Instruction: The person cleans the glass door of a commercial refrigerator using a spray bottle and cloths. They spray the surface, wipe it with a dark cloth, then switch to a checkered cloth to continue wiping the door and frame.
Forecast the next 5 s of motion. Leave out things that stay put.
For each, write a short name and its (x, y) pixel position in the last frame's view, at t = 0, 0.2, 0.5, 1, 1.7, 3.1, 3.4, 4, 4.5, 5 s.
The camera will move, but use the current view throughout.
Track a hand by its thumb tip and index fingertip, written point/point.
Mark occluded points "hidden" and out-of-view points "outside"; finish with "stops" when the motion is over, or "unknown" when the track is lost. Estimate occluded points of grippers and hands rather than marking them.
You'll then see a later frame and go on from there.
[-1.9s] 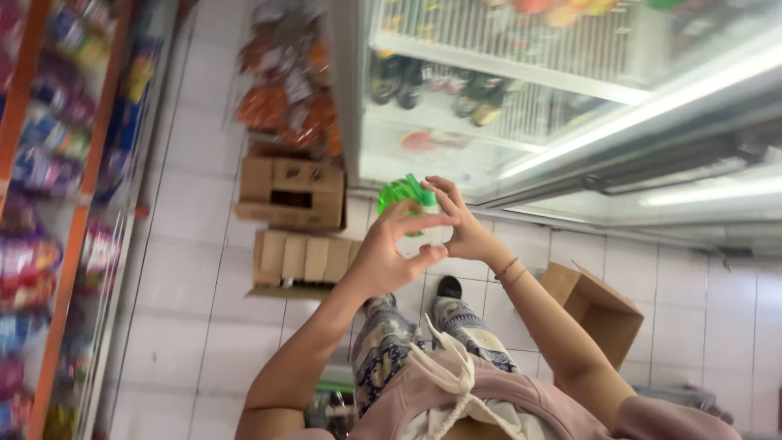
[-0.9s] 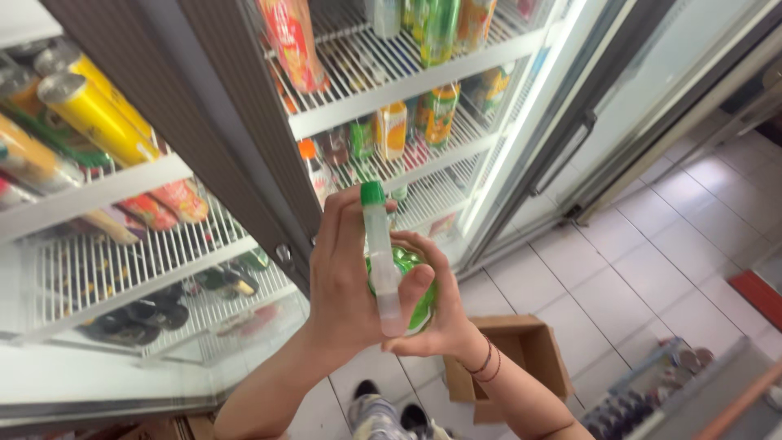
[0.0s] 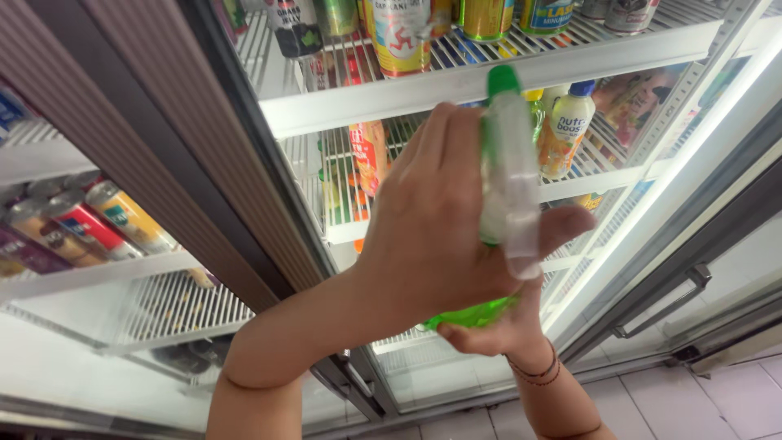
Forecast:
green spray bottle: (499, 232) (597, 230) (747, 255) (662, 333) (482, 401) (438, 435) outside outside outside outside
left hand: (584, 227)/(484, 157) (712, 223)/(592, 152) outside/(756, 172) (710, 281)/(663, 263) (484, 359)/(470, 348) (459, 425)/(445, 407) outside/(532, 426) outside outside outside
right hand: (450, 327)/(482, 229) (517, 320)/(543, 233) (637, 328)/(671, 261) (608, 370)/(619, 308) outside/(457, 375) outside/(420, 435) outside/(502, 437) outside outside unknown

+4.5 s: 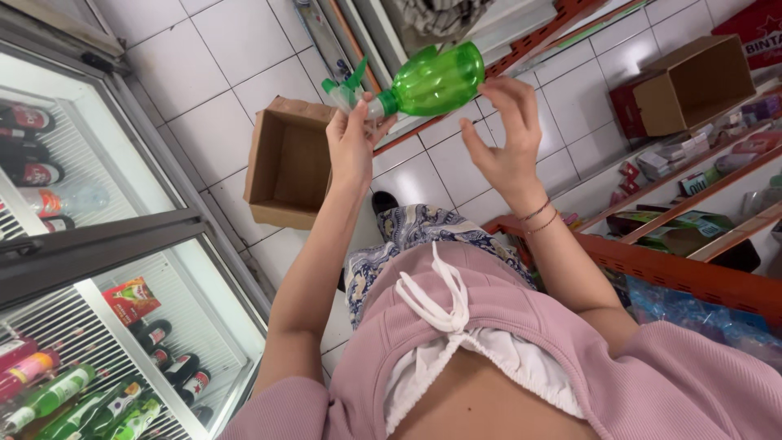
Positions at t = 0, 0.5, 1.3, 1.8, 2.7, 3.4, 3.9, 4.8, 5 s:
green spray bottle: (418, 88) (383, 53) (400, 44) (400, 44) (400, 44) (400, 44) (400, 44) hidden hidden
dark olive cloth: hidden hidden hidden (481, 31) (507, 74) (336, 155) (84, 436) outside outside
checkered cloth: (440, 17) (440, 17) (440, 17) (452, 4) outside outside outside hidden hidden
left hand: (360, 103)/(372, 98) (362, 51)/(377, 57) (447, 62)/(454, 25) (447, 33)/(415, 4) unknown
right hand: (463, 121)/(478, 89) (487, 72)/(500, 48) (448, 38)/(453, 36) (475, 42)/(480, 52) (553, 109)/(556, 117) (385, 139)/(384, 127) (102, 391)/(84, 392) outside outside

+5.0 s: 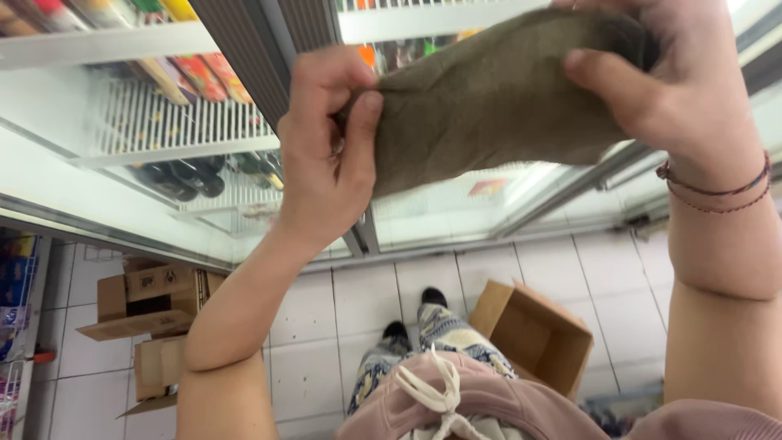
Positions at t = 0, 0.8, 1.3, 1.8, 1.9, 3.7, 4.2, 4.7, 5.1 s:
dark olive cloth: (495, 104) outside hidden hidden hidden hidden outside outside outside
left hand: (378, 96)/(380, 94) outside unknown
right hand: (575, 54)/(571, 45) outside unknown

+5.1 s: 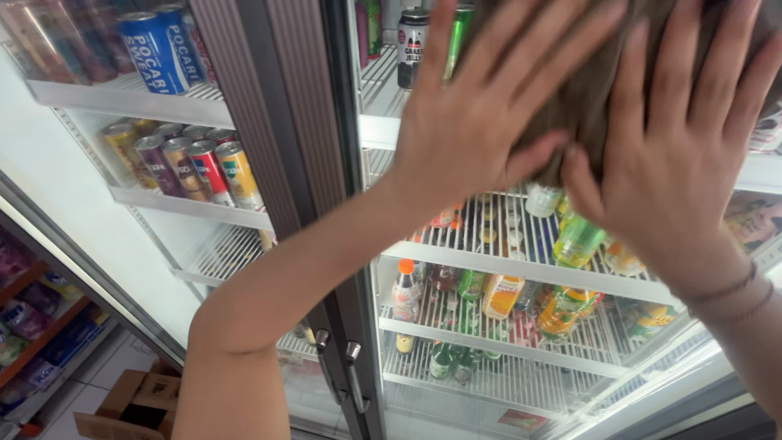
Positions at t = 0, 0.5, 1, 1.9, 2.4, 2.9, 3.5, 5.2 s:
dark olive cloth: (593, 73) (448, 206) (371, 53) (459, 148) (447, 288) (519, 237) (611, 290) hidden
left hand: (559, 144)/(594, 40) (425, 235)/(434, 182) (349, 83)/outside (422, 155)/(434, 111) (436, 306)/(442, 274) (489, 255)/(505, 218) (577, 296)/(591, 264) outside
right hand: (573, 148)/(644, 45) (442, 244)/(479, 186) (354, 111)/(403, 13) (454, 157)/(493, 112) (446, 317)/(463, 282) (517, 264)/(543, 220) unknown

